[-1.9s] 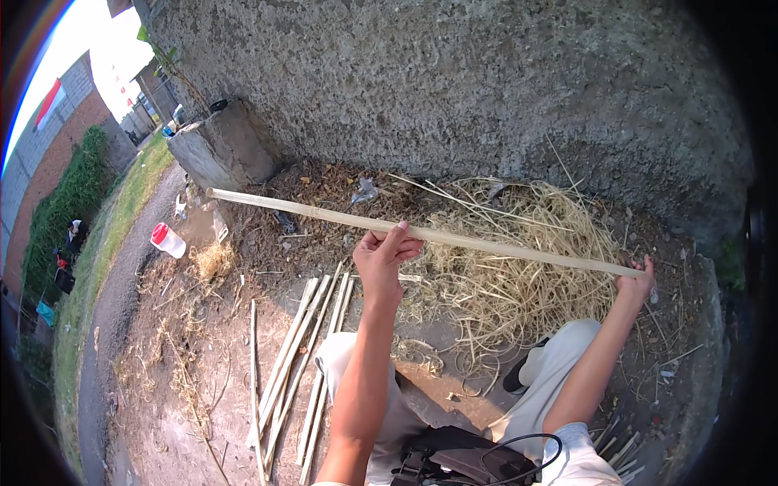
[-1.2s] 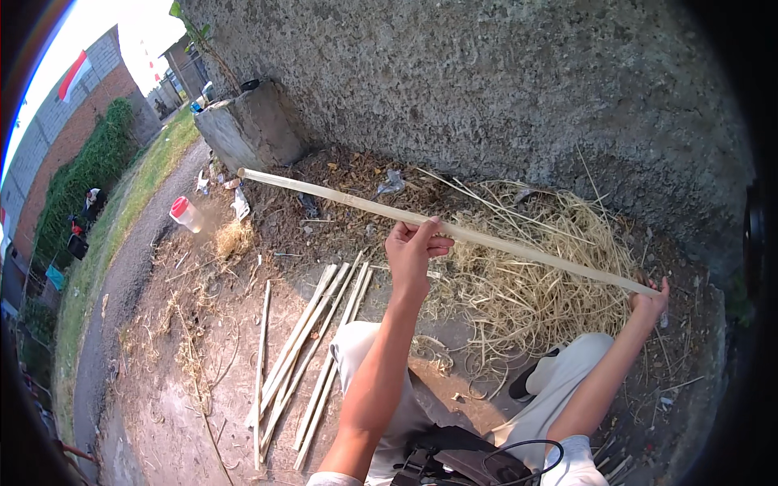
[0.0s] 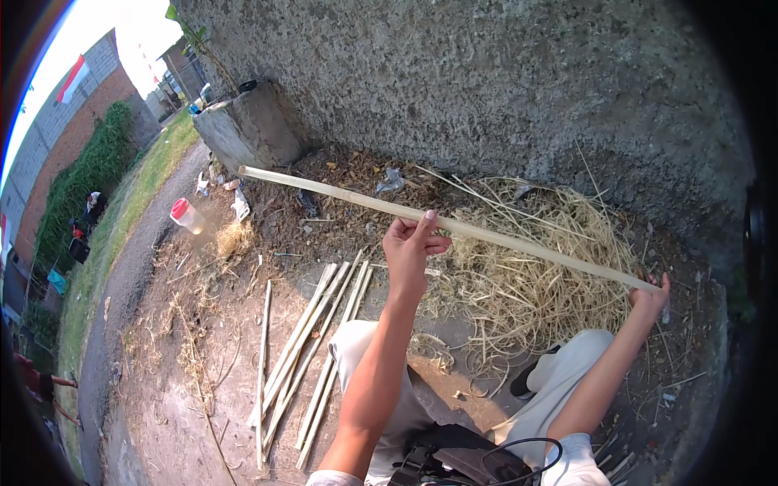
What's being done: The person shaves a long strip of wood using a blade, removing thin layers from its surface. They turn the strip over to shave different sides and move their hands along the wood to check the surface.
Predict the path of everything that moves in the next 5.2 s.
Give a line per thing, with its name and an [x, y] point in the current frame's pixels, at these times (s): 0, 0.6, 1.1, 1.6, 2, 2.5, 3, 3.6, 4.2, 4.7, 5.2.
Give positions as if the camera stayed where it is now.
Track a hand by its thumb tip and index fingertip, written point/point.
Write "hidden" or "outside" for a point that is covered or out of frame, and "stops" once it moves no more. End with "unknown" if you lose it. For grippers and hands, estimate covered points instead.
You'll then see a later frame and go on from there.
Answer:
long bamboo strip: [456, 226] [458, 228] [464, 231] [456, 233] [455, 231] [438, 243] [386, 271] [431, 316] [464, 331] [462, 330] [500, 293]
machete with wooden handle: hidden hidden [652, 280] [652, 280] [650, 281] [646, 284] [644, 316] [499, 270] [415, 278] [431, 279] [476, 273]
left hand: [429, 212]/[427, 220] [429, 212]/[427, 220] [361, 205]/[374, 201] [345, 212]/[359, 202] [329, 212]/[349, 199] [181, 221]/[216, 172] [53, 248]/[80, 283] [350, 228]/[364, 284] [374, 253]/[405, 310] [397, 258]/[418, 315] [477, 207]/[471, 249]
right hand: [664, 272]/[658, 283] [665, 272]/[658, 284] [675, 282]/[666, 288] [671, 287]/[665, 287] [668, 286]/[664, 292] [657, 278]/[653, 289] [645, 274]/[629, 283] [508, 315]/[498, 317] [428, 358]/[434, 344] [439, 351]/[442, 348] [483, 331]/[479, 326]

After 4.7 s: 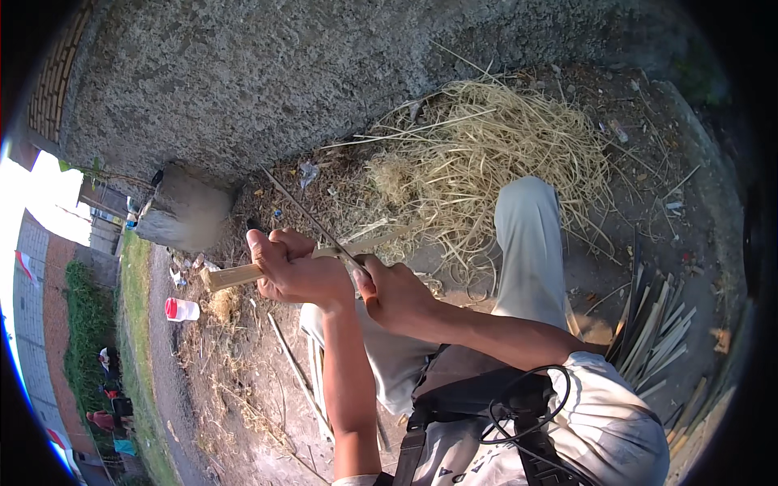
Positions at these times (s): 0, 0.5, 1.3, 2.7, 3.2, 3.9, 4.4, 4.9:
long bamboo strip: [328, 253] [322, 211] [321, 212] [362, 181] [368, 184] [366, 176] [369, 179] [375, 171]
machete with wooden handle: [322, 231] [354, 205] [336, 197] [351, 164] [361, 179] [353, 175] [368, 179] [363, 170]
left hand: [245, 234]/[287, 260] [249, 177]/[287, 198] [268, 174]/[290, 210] [319, 146]/[330, 183] [327, 144]/[329, 191] [320, 144]/[316, 190] [311, 144]/[313, 189] [328, 148]/[344, 163]
right hand: [364, 279]/[369, 276] [390, 244]/[388, 242] [382, 238]/[364, 196] [399, 210]/[369, 163] [403, 215]/[372, 169] [404, 215]/[376, 169] [411, 220]/[384, 181] [412, 219]/[389, 176]

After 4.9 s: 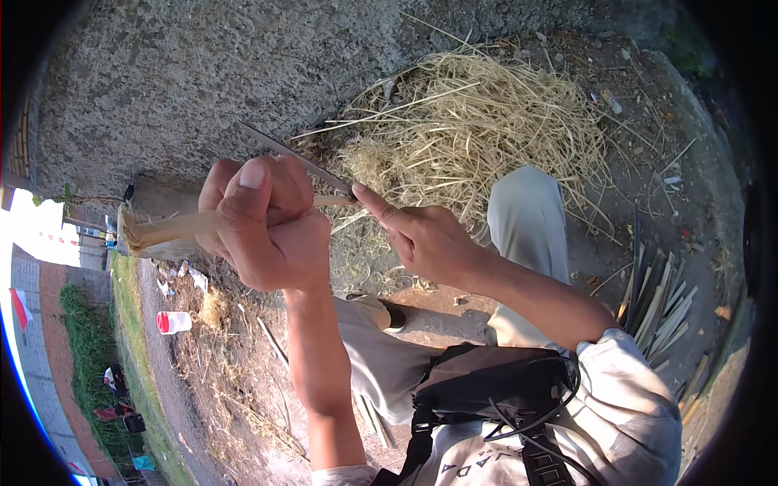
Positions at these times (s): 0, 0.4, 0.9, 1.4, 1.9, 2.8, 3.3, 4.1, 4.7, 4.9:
long bamboo strip: [328, 202] [309, 211] [294, 215] [291, 239] [276, 212] [263, 203] [257, 194] [259, 194] [207, 293] [217, 320]
machete with wooden handle: [326, 176] [341, 201] [354, 214] [319, 232] [311, 221] [308, 204] [308, 193] [427, 233] [418, 201] [374, 156]
left hand: [257, 179]/[283, 196] [204, 193]/[227, 217] [199, 235]/[206, 265] [201, 272]/[207, 293] [169, 212]/[178, 246] [150, 200]/[163, 236] [144, 182]/[158, 218] [150, 195]/[161, 224] [47, 355]/[69, 361] unknown
right hand: [392, 229]/[359, 182] [401, 234]/[364, 205] [394, 251]/[388, 235] [363, 261]/[366, 254] [361, 253]/[368, 250] [355, 245]/[360, 243] [350, 231]/[355, 231] [437, 242]/[439, 245] [451, 215]/[451, 213] [392, 211]/[412, 200]

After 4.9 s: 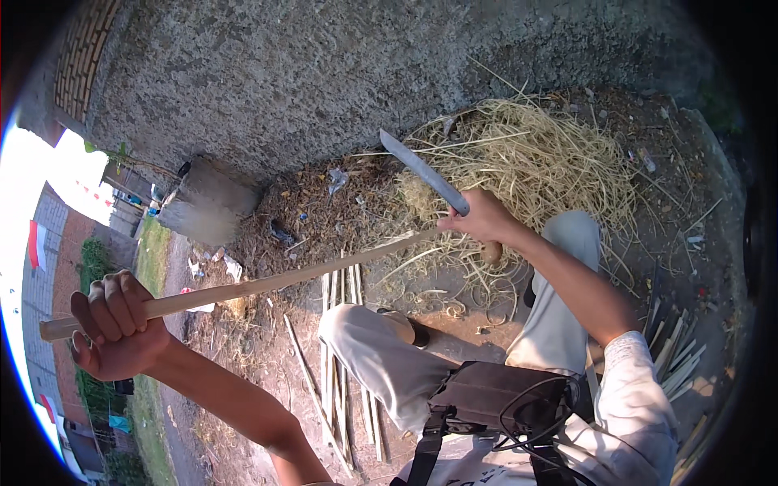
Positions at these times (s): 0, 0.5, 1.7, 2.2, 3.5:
long bamboo strip: [292, 277] [356, 212] [388, 180] [380, 195] [388, 209]
machete with wooden handle: [435, 181] [409, 150] [451, 104] [452, 119] [444, 150]
left hand: [76, 340]/[98, 340] [153, 286]/[173, 289] [252, 232]/[250, 230] [253, 230]/[246, 229] [233, 249]/[226, 235]
right hand: [442, 230]/[460, 224] [422, 205]/[446, 191] [456, 165]/[476, 157] [461, 177]/[480, 162] [446, 197]/[466, 181]

